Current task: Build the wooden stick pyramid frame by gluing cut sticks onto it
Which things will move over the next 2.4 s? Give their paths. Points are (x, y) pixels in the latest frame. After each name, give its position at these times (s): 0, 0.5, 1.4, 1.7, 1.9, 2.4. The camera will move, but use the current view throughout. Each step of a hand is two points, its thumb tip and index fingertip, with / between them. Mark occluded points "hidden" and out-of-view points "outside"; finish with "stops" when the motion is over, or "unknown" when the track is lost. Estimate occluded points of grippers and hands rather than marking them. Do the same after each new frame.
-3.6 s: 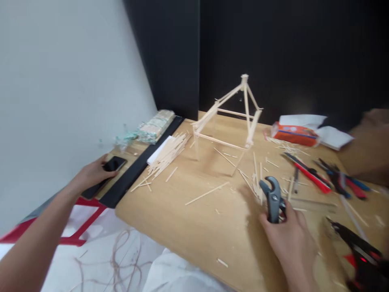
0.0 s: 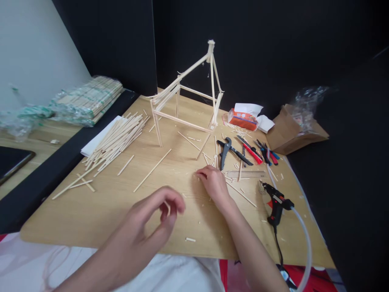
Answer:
small cut stick piece: (196, 174) (209, 167) (220, 168) stops
left hand: (172, 215)/(177, 216) (200, 166)/(205, 165) (216, 168)/(216, 166) (216, 168)/(217, 167) (218, 167)/(217, 168) (222, 166)/(216, 168)
right hand: (200, 173)/(195, 174) (212, 166)/(217, 164) (230, 166)/(226, 163) (223, 165)/(221, 166) (229, 165)/(225, 166) (266, 206)/(281, 212)

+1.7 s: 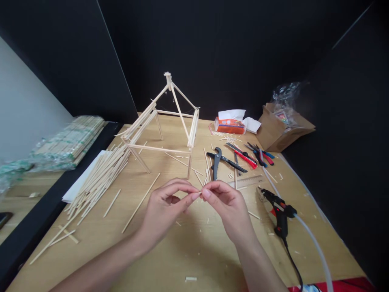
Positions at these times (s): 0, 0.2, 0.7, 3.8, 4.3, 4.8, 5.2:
black hot glue gun: (278, 207) (278, 207) (279, 206) hidden hidden (247, 213) (277, 205)
small cut stick piece: (201, 192) (203, 190) (200, 193) (180, 180) (180, 180) (179, 177) (175, 170)
left hand: (197, 196)/(198, 195) (200, 194)/(200, 194) (200, 195)/(196, 197) (177, 183)/(180, 185) (177, 183)/(179, 185) (174, 181)/(174, 185) (172, 175)/(171, 179)
right hand: (203, 192)/(203, 192) (211, 188)/(208, 190) (269, 218)/(288, 221) unknown

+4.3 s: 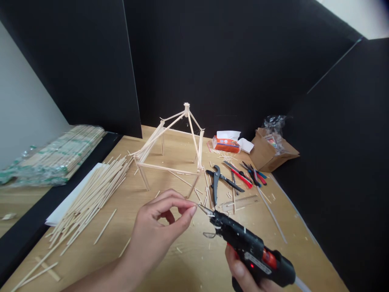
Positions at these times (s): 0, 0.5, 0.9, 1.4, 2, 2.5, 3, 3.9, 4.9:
black hot glue gun: hidden (270, 245) (275, 227) (280, 229) stops
small cut stick piece: (196, 205) (194, 202) (190, 193) (193, 189) (200, 193) (198, 180) (198, 174) (198, 172) (199, 169)
left hand: (193, 208)/(195, 211) (190, 206)/(190, 211) (190, 200)/(188, 205) (198, 195)/(193, 199) (206, 201)/(208, 202) (201, 189)/(205, 181) (199, 184)/(206, 171) (197, 159)/(186, 155) (202, 157)/(189, 153)

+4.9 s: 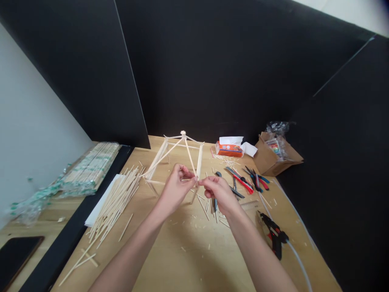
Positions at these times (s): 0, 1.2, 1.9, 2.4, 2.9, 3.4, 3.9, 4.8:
small cut stick piece: hidden hidden hidden hidden (195, 217) (195, 224) (206, 251) (212, 237)
left hand: (198, 177)/(187, 173) (197, 179)/(186, 175) (199, 177)/(187, 173) (199, 178)/(189, 173) (178, 229)/(176, 231) (186, 253)/(187, 254) (207, 251)/(208, 252) (210, 239)/(209, 240)
right hand: (200, 181)/(204, 187) (199, 181)/(204, 187) (205, 185)/(202, 183) (210, 193)/(204, 182) (205, 228)/(200, 226) (200, 224)/(196, 228) (210, 250)/(208, 253) (218, 240)/(214, 237)

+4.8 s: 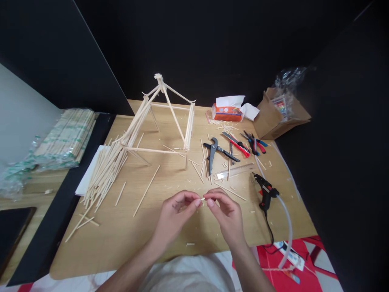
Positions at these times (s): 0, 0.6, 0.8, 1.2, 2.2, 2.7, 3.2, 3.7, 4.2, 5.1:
black hot glue gun: (266, 190) (266, 189) (265, 187) (274, 199) (227, 213) (231, 213) (232, 212) (232, 211) stops
small cut stick piece: (202, 199) (212, 183) (204, 182) (193, 173) (179, 172) (179, 170) stops
left hand: (200, 200)/(200, 201) (206, 183)/(205, 185) (199, 182)/(198, 183) (185, 176)/(187, 175) (172, 178)/(175, 174) (171, 178)/(174, 173) (172, 176)/(175, 173) stops
right hand: (209, 200)/(205, 198) (258, 198)/(270, 199) (260, 187)/(262, 188) (254, 200)/(248, 200) (210, 216)/(209, 217) (212, 213)/(212, 215) unknown

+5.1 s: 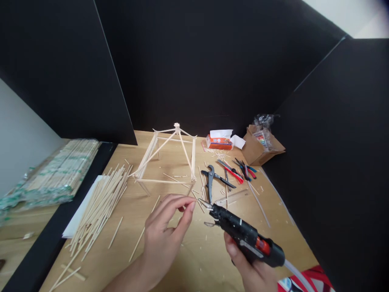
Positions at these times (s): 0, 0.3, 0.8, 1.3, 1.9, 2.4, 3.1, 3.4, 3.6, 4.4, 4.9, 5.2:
black hot glue gun: (246, 238) (246, 234) (244, 236) (245, 238) (269, 211) (262, 219) stops
small cut stick piece: (196, 200) (196, 200) (195, 200) (195, 200) (192, 205) (202, 200) (196, 198) (193, 191) (194, 189) (197, 178) stops
left hand: (190, 206)/(194, 205) (190, 206)/(193, 205) (188, 207)/(192, 205) (190, 204)/(192, 204) (189, 209)/(185, 207) (199, 203)/(196, 205) (190, 206)/(195, 200) (190, 201)/(194, 195) (190, 200)/(197, 191) (191, 175)/(182, 172) stops
right hand: (231, 241)/(226, 240) (230, 240)/(226, 238) (229, 242)/(226, 239) (229, 241)/(226, 238) (262, 213)/(260, 210) (258, 226)/(267, 225) (201, 211)/(197, 205) (198, 202)/(192, 195) (198, 197)/(194, 192) (200, 177)/(206, 186) (198, 177)/(201, 184) (197, 177)/(199, 183)

